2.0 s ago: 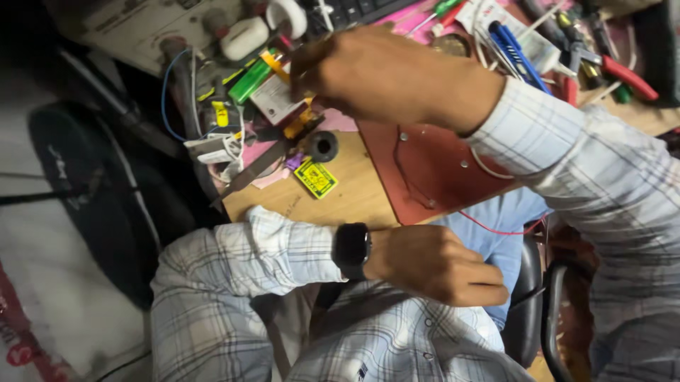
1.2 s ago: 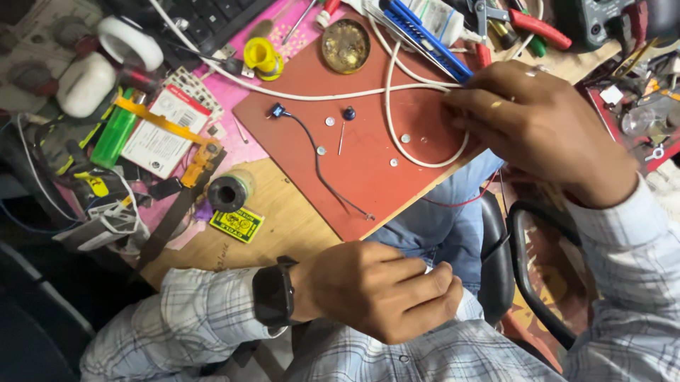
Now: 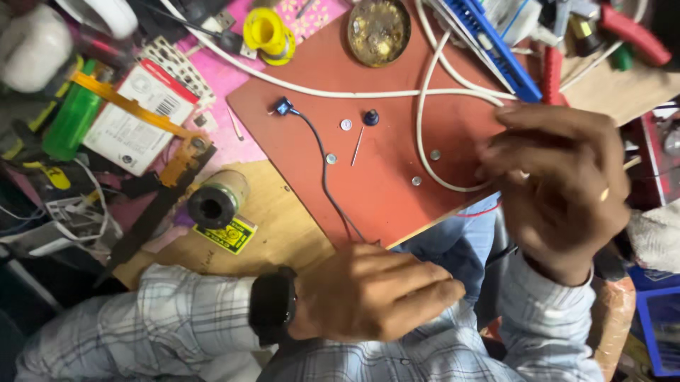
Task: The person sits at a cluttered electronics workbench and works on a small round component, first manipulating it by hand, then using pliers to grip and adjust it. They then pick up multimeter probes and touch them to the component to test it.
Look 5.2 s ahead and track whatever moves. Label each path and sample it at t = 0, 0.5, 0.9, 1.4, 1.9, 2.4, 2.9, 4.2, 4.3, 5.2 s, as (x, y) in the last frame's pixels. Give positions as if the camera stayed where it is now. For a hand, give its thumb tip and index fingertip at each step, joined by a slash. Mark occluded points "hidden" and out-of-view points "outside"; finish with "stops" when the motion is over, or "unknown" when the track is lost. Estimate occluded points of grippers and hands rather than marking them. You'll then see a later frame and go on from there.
small round metal earphone driver: (435, 155) (435, 155) (435, 155) (435, 155) (435, 155) (435, 155) hidden hidden hidden (448, 237)
left hand: (441, 301)/(453, 283) (441, 245)/(439, 227) (441, 240)/(441, 224) (435, 220)/(443, 196) (429, 215)/(439, 192) (430, 245)/(453, 221) (435, 184)/(452, 151) (448, 241)/(455, 220) (445, 244)/(455, 222) (438, 244)/(454, 223)
right hand: (502, 165)/(518, 162) (450, 244)/(466, 220) (452, 228)/(464, 221) (439, 216)/(460, 206) (437, 213)/(457, 198) (447, 235)/(464, 217) (486, 198)/(506, 191) (458, 235)/(482, 227) (458, 236)/(480, 228) (449, 237)/(473, 226)

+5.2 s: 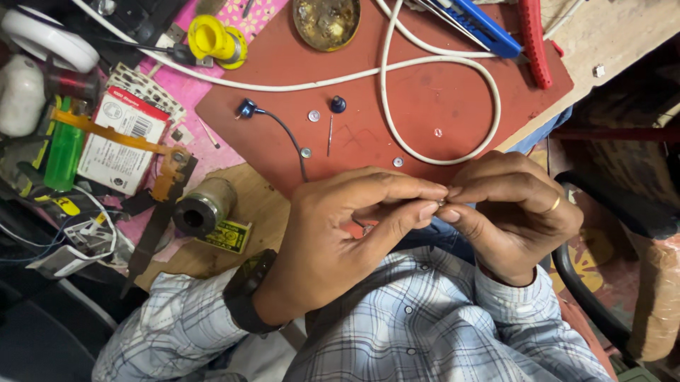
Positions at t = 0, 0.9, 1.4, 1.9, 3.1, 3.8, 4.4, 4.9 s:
small round metal earphone driver: (440, 202) (441, 205) (441, 207) (442, 202) (433, 183) (393, 143) (357, 145) (326, 146)
left hand: (421, 209)/(434, 186) (419, 215)/(437, 197) (422, 213)/(435, 191) (422, 213)/(431, 192) (413, 193)/(429, 171) (380, 159)/(379, 130) (377, 175)/(378, 145) (319, 153)/(298, 141)
right hand: (438, 201)/(462, 187) (446, 208)/(462, 202) (447, 208)/(464, 198) (445, 205)/(462, 194) (442, 181)/(454, 172) (451, 170)/(467, 161) (467, 144)/(465, 128) (458, 138)/(457, 127)

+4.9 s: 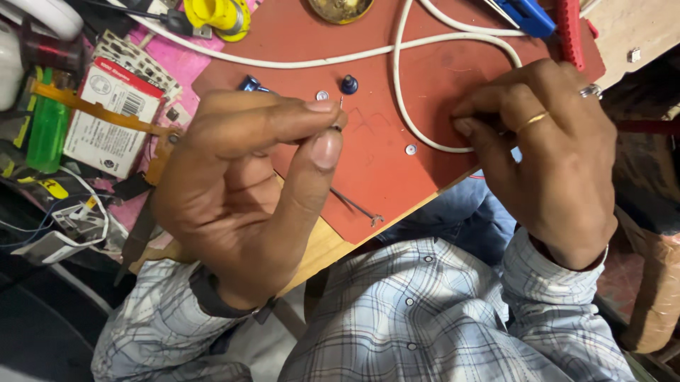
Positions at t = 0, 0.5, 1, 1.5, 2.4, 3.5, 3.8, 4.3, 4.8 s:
small round metal earphone driver: (336, 128) (308, 140) (341, 127) (392, 132) (403, 137) (415, 153) (413, 151) stops
small round white-faced driver disc: (322, 95) (322, 95) (382, 115) (444, 136) (456, 132) (468, 119) stops
left hand: (328, 136)/(306, 122) (299, 143)/(273, 140) (324, 149)/(314, 121) (378, 145)/(386, 116) (388, 150)/(401, 122) (404, 172)/(417, 135) (401, 169)/(414, 134) (396, 166)/(409, 129) (398, 168)/(410, 130)
right hand: (473, 124)/(473, 112) (467, 98)/(460, 82) (351, 114)/(341, 81) (452, 130)/(500, 108) (463, 133)/(499, 116) (483, 107)/(487, 101) (478, 111)/(484, 100) (471, 114)/(482, 91) (469, 123)/(486, 99)

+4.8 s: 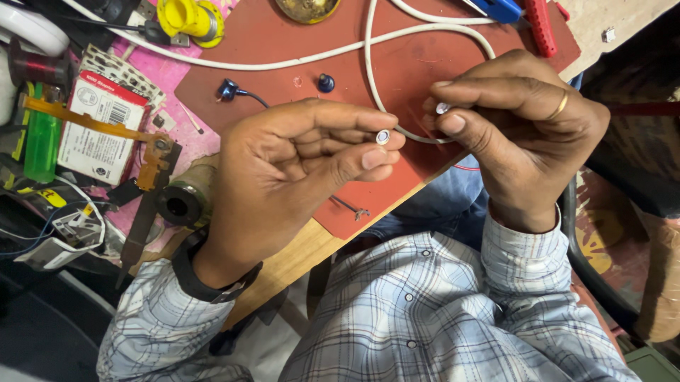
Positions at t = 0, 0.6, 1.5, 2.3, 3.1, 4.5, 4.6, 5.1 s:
small round metal earphone driver: (382, 136) (383, 135) (380, 130) (388, 135) (391, 141) (397, 152) stops
small round white-faced driver disc: (442, 107) (445, 109) (450, 109) (416, 139) (407, 141) (401, 150) stops
left hand: (371, 155)/(382, 118) (369, 155)/(382, 116) (363, 147)/(380, 112) (365, 152)/(384, 117) (369, 147)/(391, 118) (377, 160)/(384, 146) (380, 163)/(380, 149) (377, 170)/(378, 159)
right hand: (441, 109)/(456, 84) (441, 108)/(457, 83) (445, 106)/(459, 86) (415, 124)/(431, 111) (412, 131)/(431, 128) (404, 143)/(431, 126) (402, 146)/(427, 131) (400, 154)/(424, 132)

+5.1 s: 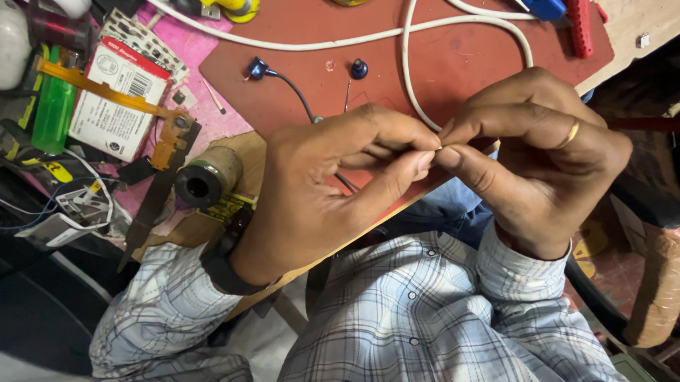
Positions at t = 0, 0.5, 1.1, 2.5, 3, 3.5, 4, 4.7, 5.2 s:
small round metal earphone driver: (438, 150) (443, 142) hidden hidden hidden (477, 263) (457, 186) (458, 169) hidden
small round white-faced driver disc: (442, 142) (445, 141) hidden hidden hidden (477, 263) (457, 186) (458, 169) hidden
left hand: (416, 161)/(418, 150) (425, 154)/(436, 126) (455, 299)/(478, 288) (474, 327)/(502, 316) (436, 303)/(477, 308) (461, 274)/(475, 262) (443, 198)/(454, 184) (442, 179)/(455, 158) (447, 184)/(459, 163)
right hand: (436, 147)/(464, 126) (454, 147)/(483, 134) (502, 300)/(512, 269) (493, 307)/(516, 295) (466, 304)/(498, 288) (469, 266)/(479, 248) (448, 179)/(465, 168) (449, 163)/(466, 150) (451, 169)/(463, 158)

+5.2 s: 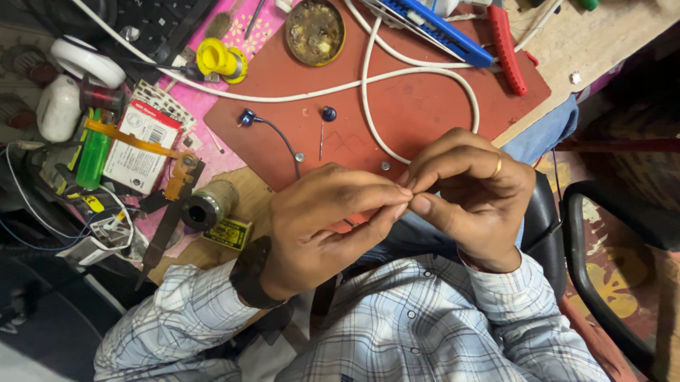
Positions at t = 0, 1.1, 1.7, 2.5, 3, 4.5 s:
small round metal earphone driver: hidden (410, 205) (412, 174) (415, 130) (415, 130) hidden
small round white-faced driver disc: hidden (410, 205) (412, 174) (415, 130) (415, 130) hidden
small round greenish metal driver: (299, 157) (299, 157) hidden hidden (302, 156) (228, 115)
left hand: (399, 208)/(401, 189) (391, 212)/(396, 196) (383, 173)/(380, 163) (374, 173)/(371, 164) (306, 173)/(300, 160) (218, 137)/(197, 117)
right hand: (409, 195)/(420, 185) (413, 208)/(420, 198) (427, 150)/(417, 130) (463, 217)/(458, 206) (475, 204)/(473, 189) (314, 123)/(311, 101)

